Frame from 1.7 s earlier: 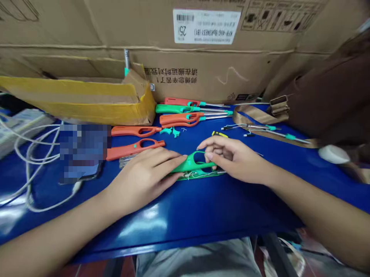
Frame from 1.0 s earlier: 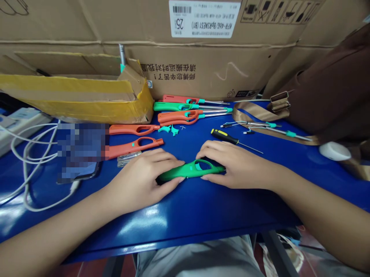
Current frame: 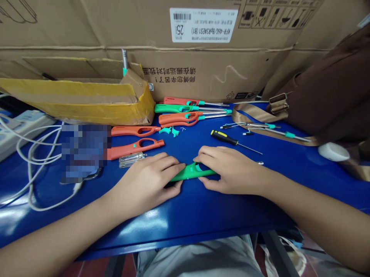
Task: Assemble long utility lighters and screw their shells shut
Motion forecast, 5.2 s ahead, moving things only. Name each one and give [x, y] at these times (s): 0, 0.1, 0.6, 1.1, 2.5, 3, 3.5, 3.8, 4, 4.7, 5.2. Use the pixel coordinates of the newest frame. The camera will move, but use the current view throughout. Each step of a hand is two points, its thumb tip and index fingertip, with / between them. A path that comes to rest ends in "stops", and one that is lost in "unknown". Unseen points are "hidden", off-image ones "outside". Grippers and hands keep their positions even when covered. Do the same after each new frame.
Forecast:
green utility lighter: [193, 172] [193, 172] [192, 172] [191, 163] [194, 174] [191, 169] [197, 167] [196, 170] [198, 172] [207, 173] [209, 172]
black and yellow screwdriver: [229, 140] [229, 140] [229, 140] [229, 140] [229, 140] [229, 140] [218, 134] [223, 136] [221, 125] [216, 140] [219, 138]
left hand: [181, 180]/[185, 169] [181, 180]/[186, 168] [185, 180]/[188, 171] [180, 162]/[184, 159] [183, 183]/[176, 182] [185, 176]/[171, 184] [186, 175]/[187, 163] [180, 179]/[184, 166] [181, 180]/[185, 169] [183, 183]/[193, 171] [184, 178]/[193, 167]
right hand: [202, 177]/[196, 168] [202, 176]/[194, 168] [202, 174]/[196, 173] [202, 165]/[208, 165] [205, 182]/[217, 181] [205, 174]/[217, 175] [214, 135]/[217, 138] [222, 140]/[225, 136] [217, 132]/[220, 124] [208, 143]/[202, 136] [210, 140]/[209, 134]

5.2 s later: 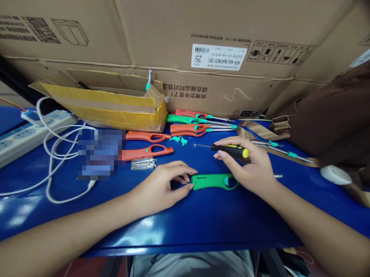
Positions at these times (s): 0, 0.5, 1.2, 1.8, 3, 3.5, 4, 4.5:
black and yellow screwdriver: [227, 150] [231, 150] [231, 151] [229, 158] [238, 167] stops
tiny silver screw: [194, 145] [191, 147] [187, 164] [187, 172] [197, 179] stops
left hand: [192, 185]/[200, 176] [192, 176]/[196, 165] [189, 167]/[188, 169] [185, 173]/[187, 174] [195, 192]/[201, 176] [195, 189]/[198, 185] stops
right hand: [219, 152]/[219, 146] [226, 148]/[225, 145] [233, 143]/[230, 146] [227, 150]/[227, 157] [239, 155]/[237, 161] [240, 155]/[238, 160] [236, 160]/[235, 162] [238, 160]/[236, 162]

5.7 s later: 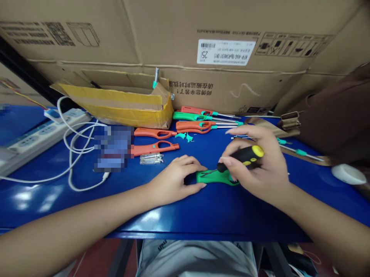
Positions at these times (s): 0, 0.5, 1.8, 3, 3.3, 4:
green utility lighter: [217, 178] [208, 181] [212, 177] [220, 175] [212, 176] hidden
black and yellow screwdriver: [236, 160] [210, 163] [219, 158] [211, 150] [213, 156] [211, 167]
right hand: [220, 159]/[226, 137] [191, 173]/[190, 156] [203, 164]/[200, 157] [214, 150]/[189, 140] [207, 163]/[195, 152] [202, 179]/[204, 162]

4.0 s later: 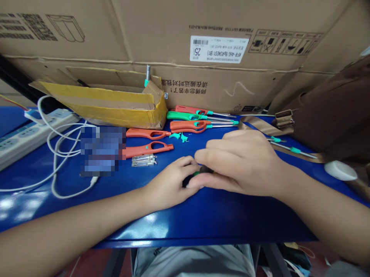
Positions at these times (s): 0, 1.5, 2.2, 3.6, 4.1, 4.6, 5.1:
green utility lighter: hidden [199, 178] [199, 182] [219, 179] [215, 177] [200, 166] [199, 125]
black and yellow screwdriver: [205, 169] [208, 174] [208, 169] [204, 171] [223, 142] [206, 156] [215, 126]
left hand: [203, 184]/[205, 177] [205, 186]/[205, 178] [203, 184]/[203, 179] [202, 183]/[207, 176] [201, 186]/[207, 174] [189, 174]/[190, 165] [139, 153]/[144, 145]
right hand: [194, 183]/[197, 164] [194, 185]/[194, 169] [194, 174]/[197, 163] [199, 180]/[190, 174] [210, 151]/[205, 151] [209, 176]/[206, 161] [208, 135]/[211, 130]

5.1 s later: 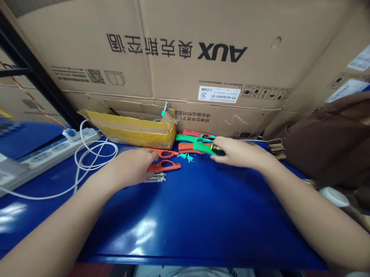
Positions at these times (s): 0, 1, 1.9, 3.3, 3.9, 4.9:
green utility lighter: [205, 148] [188, 117] [193, 135] [202, 136] stops
black and yellow screwdriver: [217, 149] [199, 120] [201, 136] [221, 166] stops
red lighter shell half: [163, 167] [161, 166] [202, 195] [214, 190] [223, 200] [225, 200]
red lighter shell half: [163, 165] [162, 164] [204, 193] [208, 186] [212, 181] [208, 177]
metal lighter nozzle with wires: [260, 160] [260, 160] [260, 160] [260, 160] [260, 160] [257, 148]
left hand: [153, 169]/[157, 162] [146, 171]/[150, 169] [188, 202]/[192, 193] [194, 198]/[200, 185] [196, 209]/[203, 200] [198, 211]/[204, 193]
right hand: [212, 157]/[214, 152] [190, 124]/[190, 117] [198, 138]/[197, 133] [219, 197]/[222, 191] [219, 188]/[224, 189] [255, 149]/[254, 149]

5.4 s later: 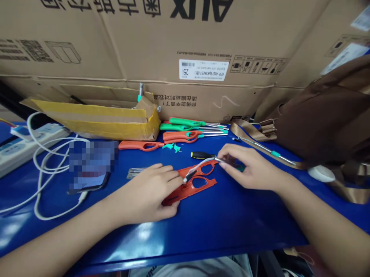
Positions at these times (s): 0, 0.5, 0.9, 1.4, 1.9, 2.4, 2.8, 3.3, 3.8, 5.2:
metal lighter nozzle with wires: [220, 160] [212, 171] [207, 170] [208, 177] [211, 181] [211, 182] [210, 182] [208, 181] [207, 182] [203, 186]
left hand: [176, 203]/[181, 194] [184, 193]/[183, 183] [186, 189]/[187, 177] [182, 183]/[184, 181] [182, 185]/[188, 180] [183, 186]/[188, 184] [183, 186]/[190, 183] [183, 187]/[191, 184] [182, 187]/[191, 185] [185, 189]/[189, 188]
right hand: [222, 160]/[221, 159] [217, 175]/[213, 179] [212, 174]/[206, 175] [213, 180]/[208, 181] [219, 184]/[213, 187] [216, 184]/[213, 187] [212, 182]/[211, 183] [213, 183]/[212, 188] [211, 182]/[214, 188] [207, 190]/[204, 190]

